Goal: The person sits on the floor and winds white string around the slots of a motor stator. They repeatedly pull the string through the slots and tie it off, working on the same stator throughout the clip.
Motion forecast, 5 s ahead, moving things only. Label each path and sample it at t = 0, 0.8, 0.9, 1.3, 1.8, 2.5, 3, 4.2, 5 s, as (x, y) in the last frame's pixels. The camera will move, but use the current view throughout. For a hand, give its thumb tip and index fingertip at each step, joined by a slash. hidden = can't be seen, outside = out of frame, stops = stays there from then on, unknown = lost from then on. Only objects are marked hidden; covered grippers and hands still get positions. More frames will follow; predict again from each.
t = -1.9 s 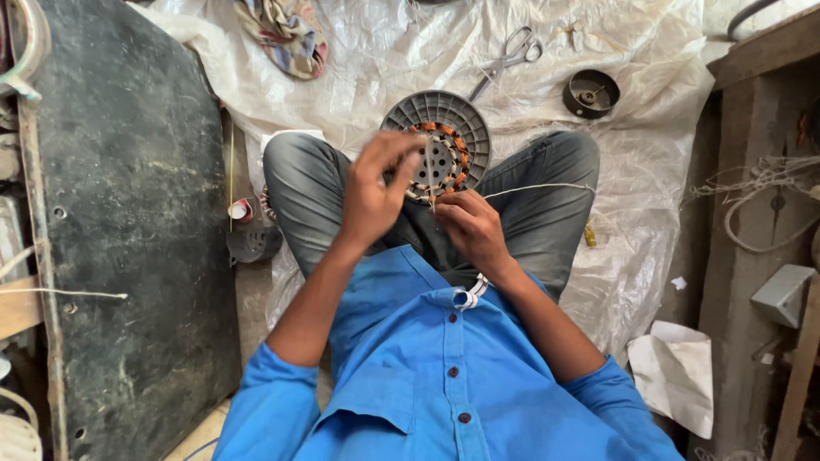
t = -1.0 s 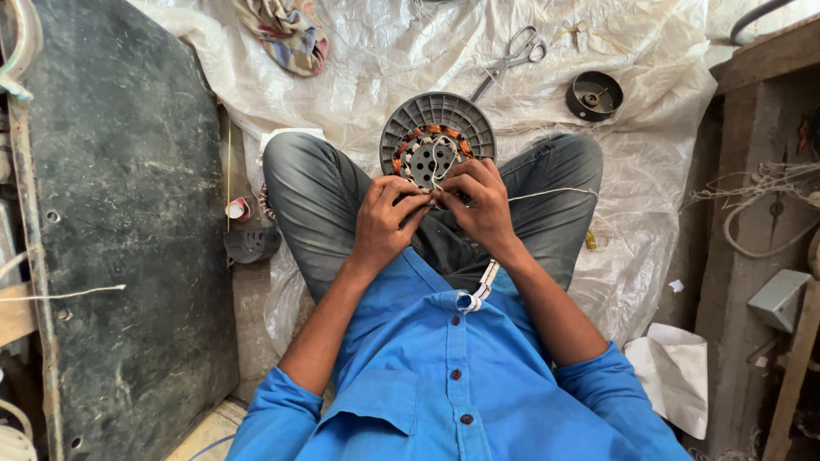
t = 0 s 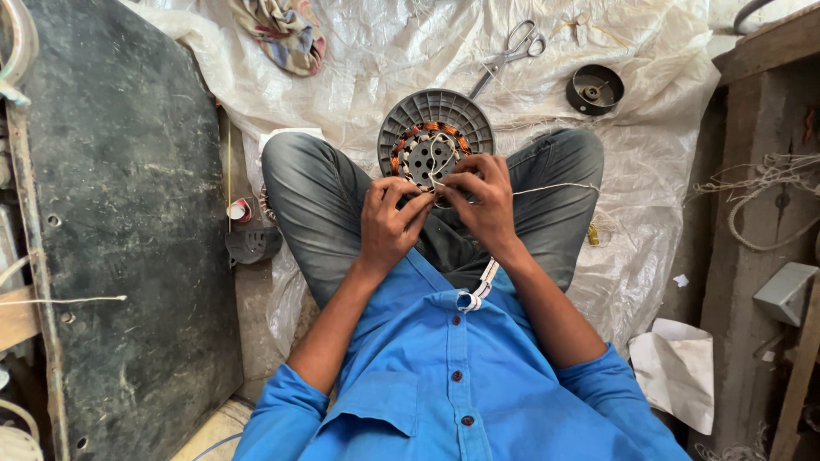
white string: (439, 182) (451, 221) (458, 221) (510, 206) (492, 236) (487, 231) (466, 251) (429, 204) (330, 195)
left hand: (430, 206)/(430, 195) (430, 206)/(430, 196) (431, 206)/(430, 196) (431, 205)/(429, 196) (428, 207)/(428, 194) (416, 206)/(418, 194) (436, 261)/(437, 250) (301, 232)/(306, 232) (239, 185)/(202, 167)
right hand: (443, 191)/(448, 181) (445, 236)/(448, 223) (477, 236)/(467, 231) (569, 198)/(583, 171) (426, 245)/(419, 235) (417, 249)/(410, 237) (486, 251)/(485, 246) (570, 181)/(575, 177) (504, 197)/(507, 192)

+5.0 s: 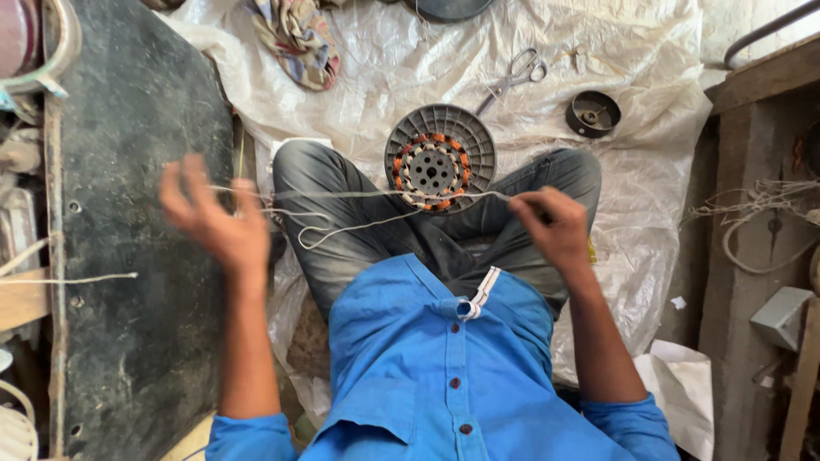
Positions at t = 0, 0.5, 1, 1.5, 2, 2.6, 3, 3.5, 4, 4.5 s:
white string: (340, 195) (327, 202) (387, 204) (317, 214) (316, 220) (326, 221) (316, 218) (322, 219) (330, 221) (327, 212)
left hand: (255, 182)/(222, 162) (260, 166)/(264, 158) (359, 206)/(370, 198) (438, 244)/(439, 221) (416, 245)/(402, 197) (377, 239)/(382, 242) (395, 239)/(394, 219) (432, 240)/(427, 231) (446, 238)/(446, 236) (451, 249)/(455, 251)
right hand: (504, 205)/(507, 201) (504, 203)/(506, 197) (479, 215)/(481, 209) (452, 237)/(452, 228) (457, 241)/(457, 232) (497, 219)/(498, 210) (477, 222)/(474, 210) (452, 243)/(453, 233) (466, 220)/(466, 202) (459, 215)/(453, 207)

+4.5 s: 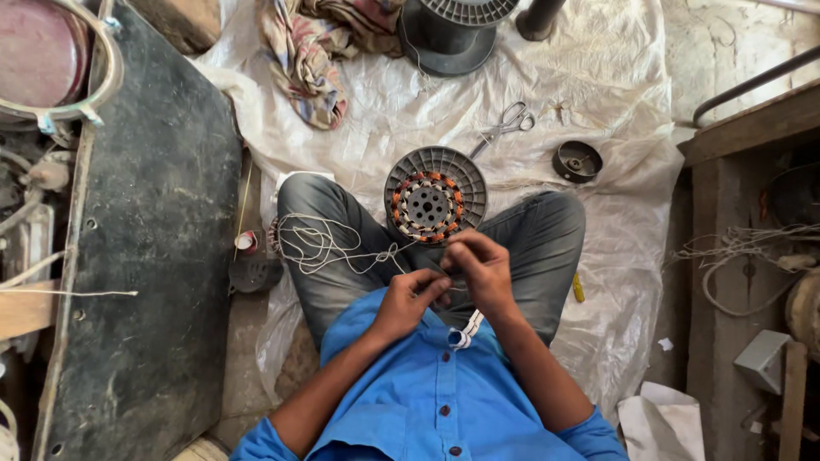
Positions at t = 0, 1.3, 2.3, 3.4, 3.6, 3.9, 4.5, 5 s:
white string: (331, 246) (333, 247) (327, 248) (338, 254) (341, 256) (408, 255) (423, 247) (445, 245)
left hand: (447, 284)/(450, 287) (411, 255)/(418, 255) (424, 256)/(418, 242) (437, 312)/(441, 314) (420, 278)/(434, 280) (414, 264)/(425, 269) (407, 267)/(411, 269) (413, 267)/(415, 264)
right hand: (455, 251)/(449, 244) (454, 231)/(454, 228) (435, 230)/(436, 225) (454, 300)/(442, 286) (532, 272)/(515, 262) (615, 217)/(646, 205) (637, 216)/(652, 205) (633, 220)/(619, 221)

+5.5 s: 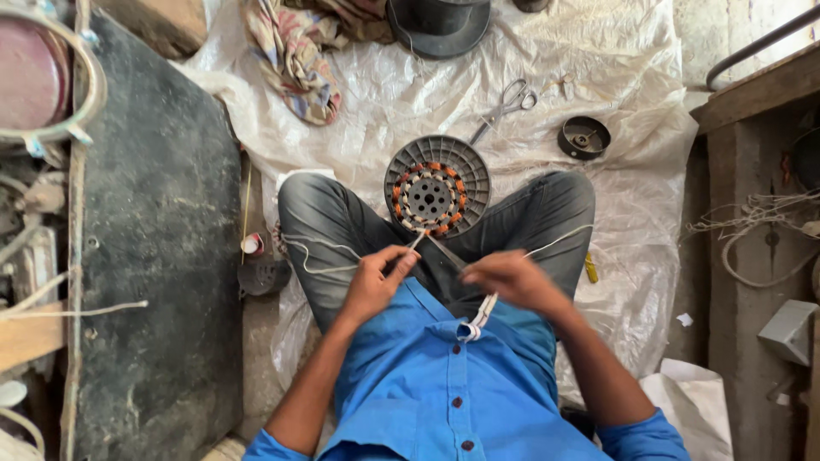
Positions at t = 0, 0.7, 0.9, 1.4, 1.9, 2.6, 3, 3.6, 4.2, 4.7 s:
white string: (438, 245) (442, 241) (541, 209) (455, 250) (465, 245) (455, 238) (446, 240) (438, 219) (451, 239) (558, 208)
left hand: (413, 256)/(415, 254) (406, 253)/(404, 247) (397, 251)/(396, 247) (394, 253)/(404, 259) (424, 250)/(437, 245) (434, 235)/(439, 220) stops
right hand: (487, 275)/(478, 270) (485, 260)/(478, 253) (680, 195)/(684, 186) (471, 259)/(467, 255) (472, 248)/(472, 232) (451, 250)/(451, 242) (448, 253)/(450, 246) (441, 218)/(443, 212) (458, 224)/(470, 219) (661, 211)/(650, 200)

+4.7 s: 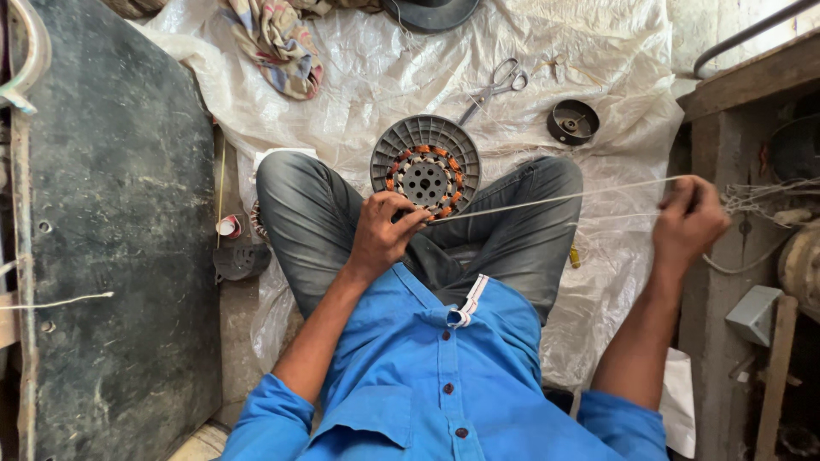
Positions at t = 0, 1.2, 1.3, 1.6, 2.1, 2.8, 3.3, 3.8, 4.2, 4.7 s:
white string: (551, 200) (482, 247) (477, 247) (472, 251) (485, 254) (447, 256) (502, 263) (454, 219) (409, 215) (416, 239)
left hand: (424, 230)/(427, 214) (407, 222)/(409, 213) (409, 225)/(411, 213) (405, 221)/(406, 211) (407, 221)/(407, 210) (416, 262)/(416, 254) (420, 281)/(424, 254) (350, 245)/(336, 212) (322, 227)/(334, 216) (389, 252)/(399, 241)
right hand: (649, 204)/(640, 194) (415, 274)/(397, 260) (412, 274)/(396, 261) (406, 275)/(394, 262) (420, 262)/(411, 255) (470, 256)/(469, 249) (433, 272)/(434, 264) (491, 228)/(493, 223) (505, 214)/(508, 209) (448, 246)/(451, 237)

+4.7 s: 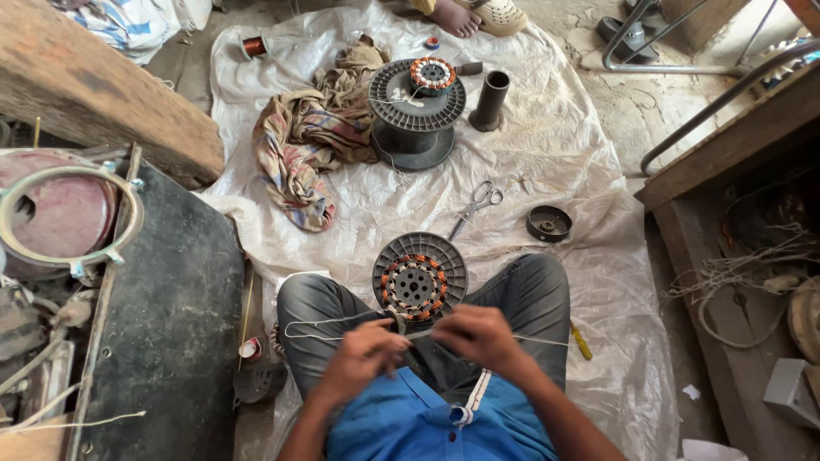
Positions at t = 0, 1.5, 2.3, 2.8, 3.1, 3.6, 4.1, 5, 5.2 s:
white string: (413, 336) (343, 310) (343, 321) (328, 331) (319, 323) stops
left hand: (389, 350)/(398, 340) (315, 293)/(307, 284) (303, 330)/(313, 336) (388, 405)/(382, 397) (390, 332)/(387, 316) (405, 332)/(404, 327) (406, 330)/(390, 320) (408, 324)/(407, 313) (405, 328)/(401, 322)
right hand: (440, 339)/(442, 330) (463, 309)/(463, 303) (486, 298)/(485, 289) (530, 258)/(528, 248) (445, 311)/(439, 299) (428, 329)/(429, 321) (428, 306)/(428, 303) (424, 306)/(428, 299) (418, 318)/(420, 303)

